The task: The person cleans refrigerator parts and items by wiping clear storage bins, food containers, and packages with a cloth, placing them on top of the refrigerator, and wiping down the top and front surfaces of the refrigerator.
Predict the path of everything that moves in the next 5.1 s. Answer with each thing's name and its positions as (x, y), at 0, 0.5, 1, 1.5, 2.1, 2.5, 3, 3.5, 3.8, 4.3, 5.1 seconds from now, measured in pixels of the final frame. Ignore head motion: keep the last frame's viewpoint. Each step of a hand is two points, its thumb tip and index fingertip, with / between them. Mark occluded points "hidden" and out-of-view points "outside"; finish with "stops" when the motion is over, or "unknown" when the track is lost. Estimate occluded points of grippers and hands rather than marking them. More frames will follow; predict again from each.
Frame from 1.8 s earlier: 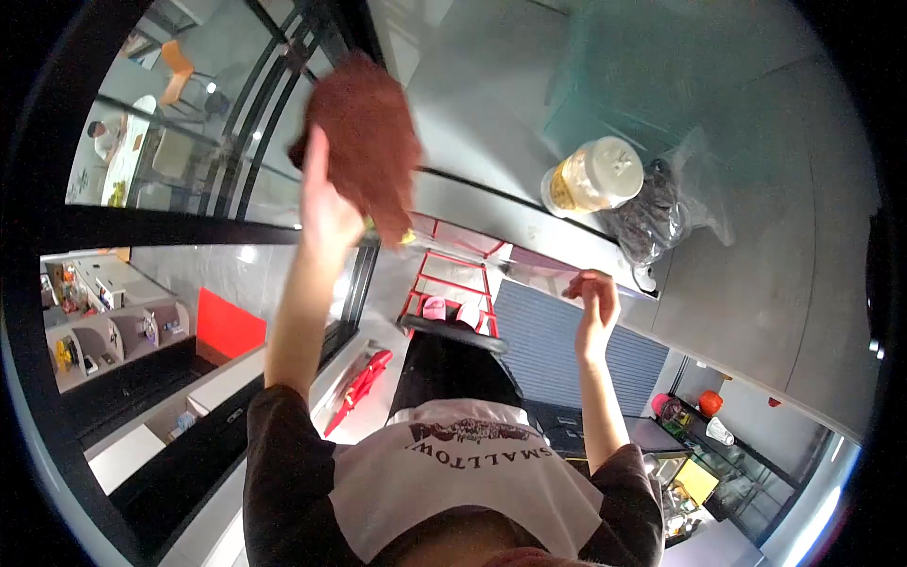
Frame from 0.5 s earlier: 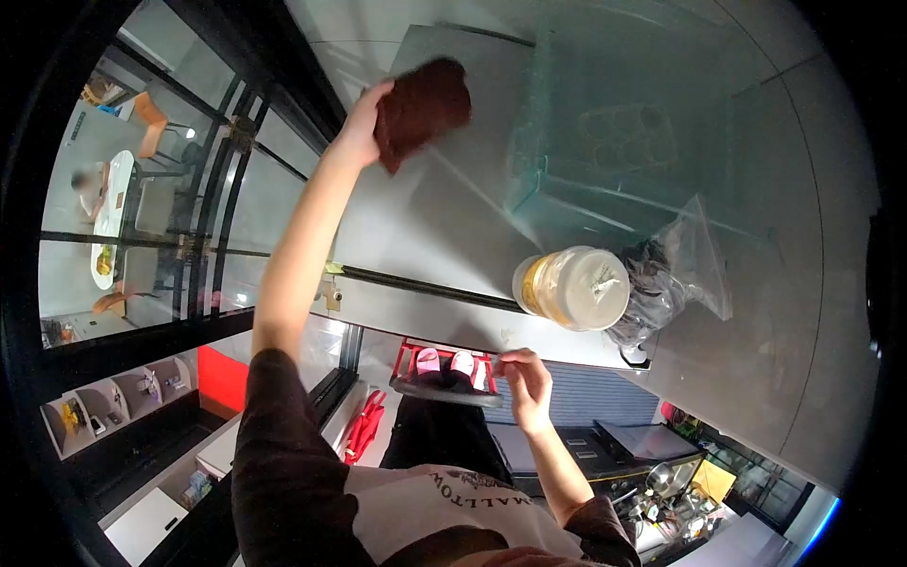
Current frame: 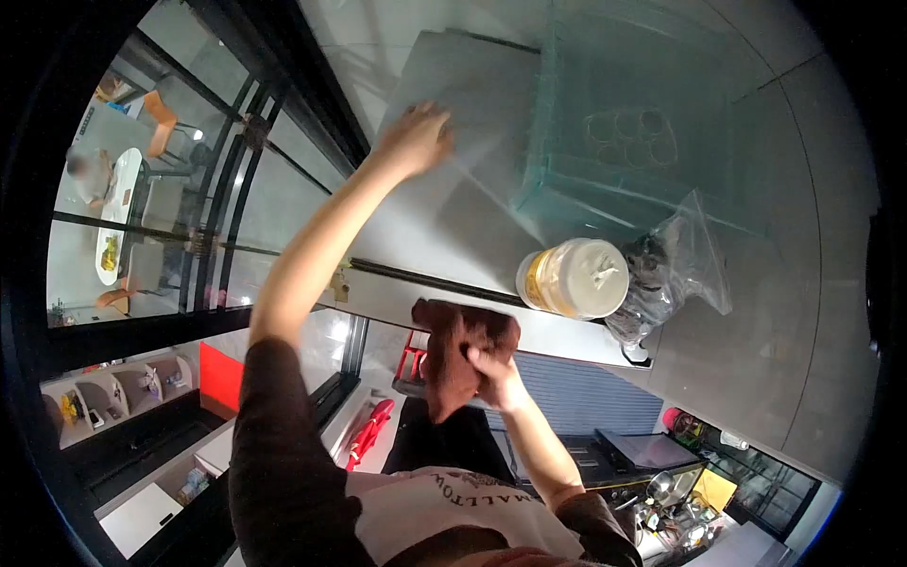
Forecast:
brown cleaning cloth: (462, 350) (495, 368) (489, 367) (495, 333) (492, 326) (491, 322) (490, 326) stops
left hand: (447, 134)/(443, 111) (469, 104)/(459, 82) (478, 108)/(465, 88) (481, 104)/(463, 84) (482, 95)/(465, 74) (476, 109)/(459, 81) (485, 109)/(464, 79) (494, 97)/(477, 70) (503, 74)/(479, 48) (485, 106)/(469, 75) (494, 91)/(475, 68)
right hand: (472, 350)/(456, 326) (498, 383)/(490, 354) (491, 381)/(485, 352) (495, 344)/(496, 326) (494, 342)/(499, 316) (492, 342)/(499, 313) (493, 345)/(497, 320) (493, 345)/(496, 318) (493, 344)/(498, 314) (494, 344)/(497, 317) (490, 351)/(497, 320)

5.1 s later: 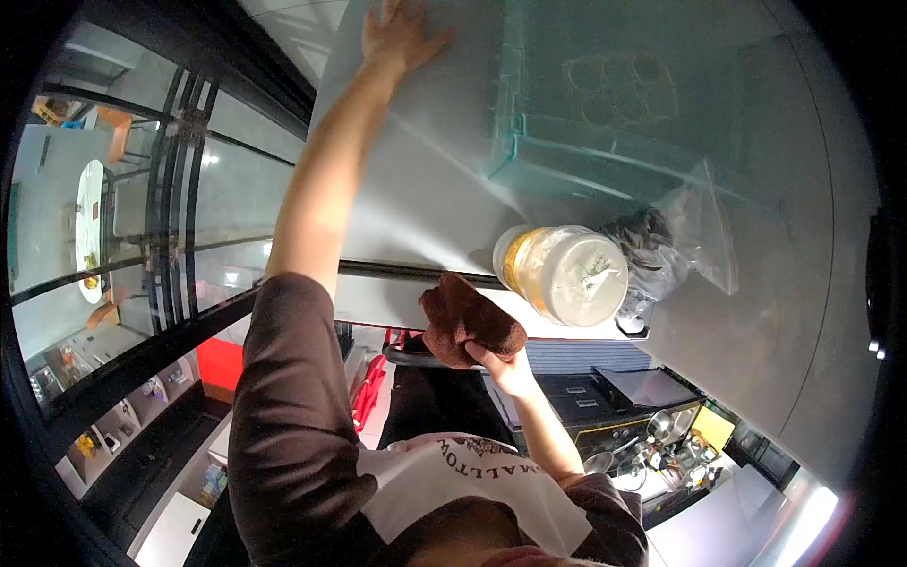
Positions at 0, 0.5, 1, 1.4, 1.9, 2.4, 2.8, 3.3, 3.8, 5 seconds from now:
brown cleaning cloth: (469, 322) (470, 323) (471, 326) (478, 337) (471, 327) (470, 322) (468, 325) (484, 366) (400, 382) (356, 33)
plastic jar with white lid and yellow label: (563, 274) (563, 274) (563, 274) (571, 256) (569, 246) stops
left hand: (450, 35)/(424, 10) (436, 81)/(408, 44) (458, 243)/(431, 157) (539, 295)/(520, 190) (425, 187)/(428, 144) (425, 93)/(414, 61) (342, 120)/(444, 127) (466, 392)/(498, 356) (410, 401)/(417, 330) outside/(350, 1)
right hand: (469, 347)/(474, 308) (470, 345)/(475, 310) (471, 347)/(474, 310) (473, 346)/(474, 314) (472, 348)/(474, 312) (470, 344)/(472, 312) (471, 345)/(472, 313) (517, 372)/(482, 320) (420, 411)/(400, 364) (501, 342)/(498, 335)

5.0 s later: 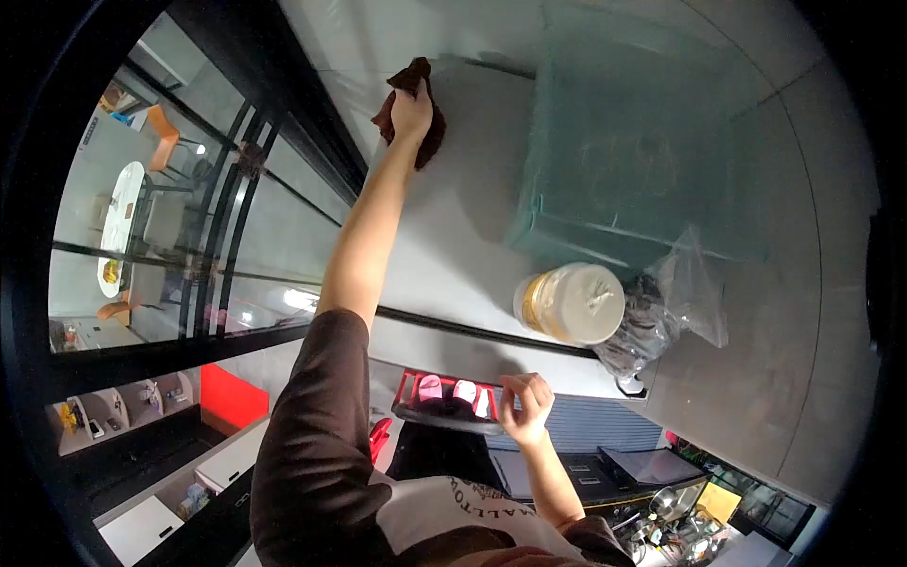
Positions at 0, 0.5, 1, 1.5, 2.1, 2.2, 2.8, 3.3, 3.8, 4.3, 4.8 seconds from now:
brown cleaning cloth: (411, 111) (427, 74) (431, 85) (437, 94) (437, 126) (438, 167) (416, 225) (413, 82) (460, 80) (458, 175) (394, 293)
left hand: (424, 80)/(409, 80) (464, 69)/(451, 52) (473, 82)/(459, 61) (478, 92)/(461, 84) (418, 94)/(441, 102) (408, 107)/(444, 110) (353, 162)/(420, 155) (431, 69)/(420, 68) (474, 81)/(475, 73) (449, 164)/(454, 157) (373, 273)/(391, 272)

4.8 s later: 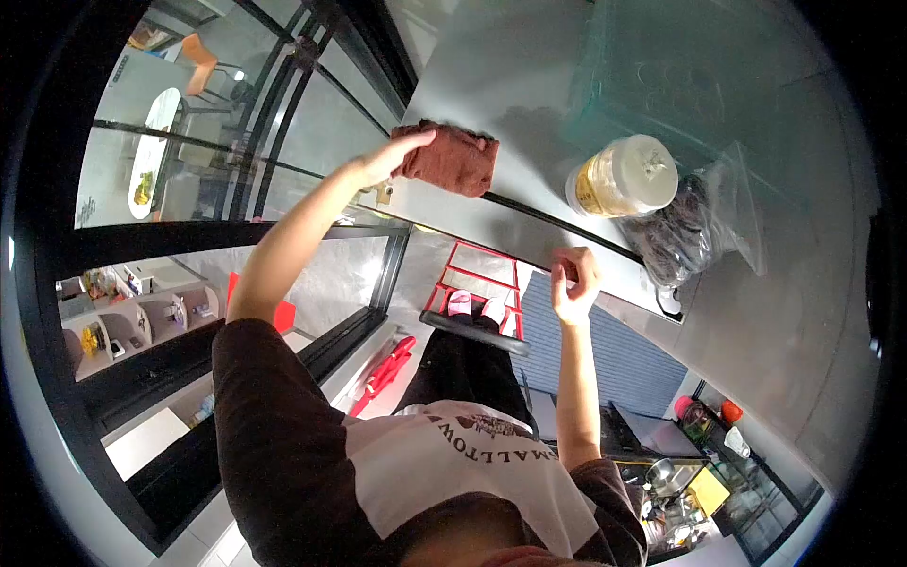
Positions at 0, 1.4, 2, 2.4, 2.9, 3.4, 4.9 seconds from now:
brown cleaning cloth: (448, 157) (543, 364) (703, 313) (692, 312) (646, 326) (620, 312) (620, 309)
clear plastic bag of dark food: (685, 227) (685, 227) (685, 227) (685, 227) (685, 227) (700, 252) outside
left hand: (431, 132)/(447, 140) (526, 427)/(554, 366) (457, 253)/(445, 206) unknown
right hand: (560, 264)/(560, 256) (557, 359)/(520, 332) (697, 325)/(710, 315) (696, 330)/(696, 307) (625, 338)/(645, 311) (599, 327)/(619, 300) (602, 325)/(617, 295)

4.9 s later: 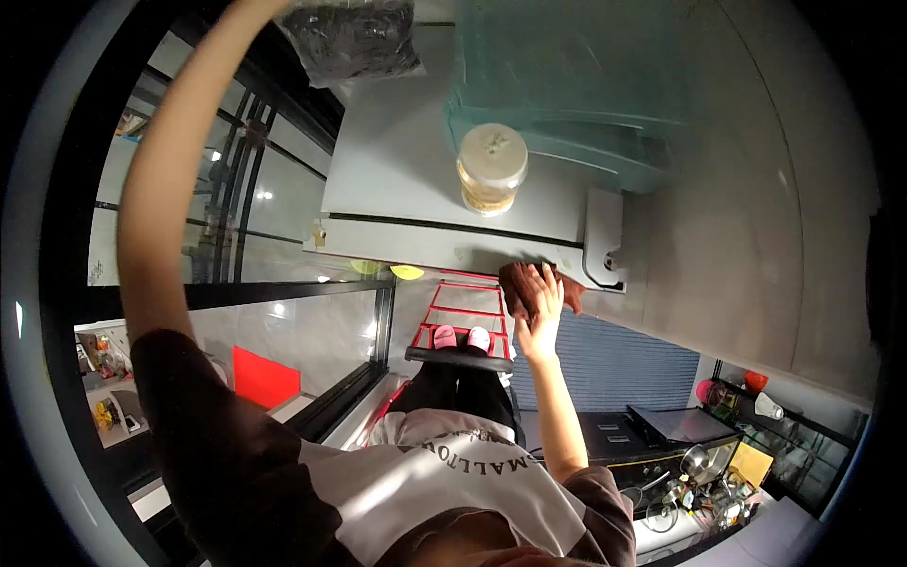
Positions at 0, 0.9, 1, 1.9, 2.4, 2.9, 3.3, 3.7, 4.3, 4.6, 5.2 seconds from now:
brown cleaning cloth: (536, 288) (533, 286) (533, 282) (533, 284) (532, 284) (471, 267) (338, 135) (375, 159) (370, 162) (325, 96) (359, 106)
clear plastic bag of dark food: (351, 38) (396, 65) (402, 74) (422, 65) (412, 74) (372, 152) (371, 158) (368, 145) (364, 145) (360, 150) (383, 150)
left hand: outside outside (398, 3)/(392, 8) (422, 54)/(380, 38) (396, 59)/(382, 67) (339, 146)/(321, 135) (354, 182)/(313, 152) (354, 184)/(322, 150) (355, 194)/(324, 149) (336, 176)/(320, 149) (342, 97)/(344, 101)

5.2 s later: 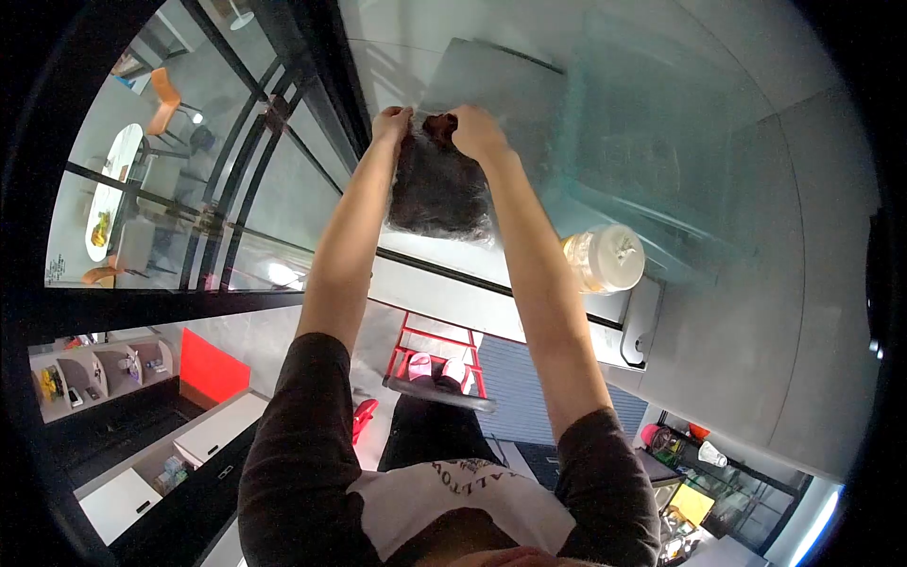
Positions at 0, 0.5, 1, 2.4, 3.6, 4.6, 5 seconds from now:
brown cleaning cloth: (442, 129) (481, 218) (537, 420) (616, 389) (608, 325) (627, 322) (618, 324)
plastic jar with white lid and yellow label: (602, 259) (602, 259) (602, 244) (512, 67) hidden hidden hidden
left hand: (410, 106)/(408, 111) (449, 82)/(424, 64) (615, 292)/(616, 188) (373, 176)/(378, 178) (387, 240)/(368, 221) (317, 280)/(332, 248) (334, 288)/(344, 275)
right hand: (461, 128)/(448, 120) (509, 240)/(496, 193) (555, 414)/(547, 389) (636, 396)/(641, 370) (622, 325)/(628, 307) (639, 332)/(644, 314) (631, 333)/(633, 313)

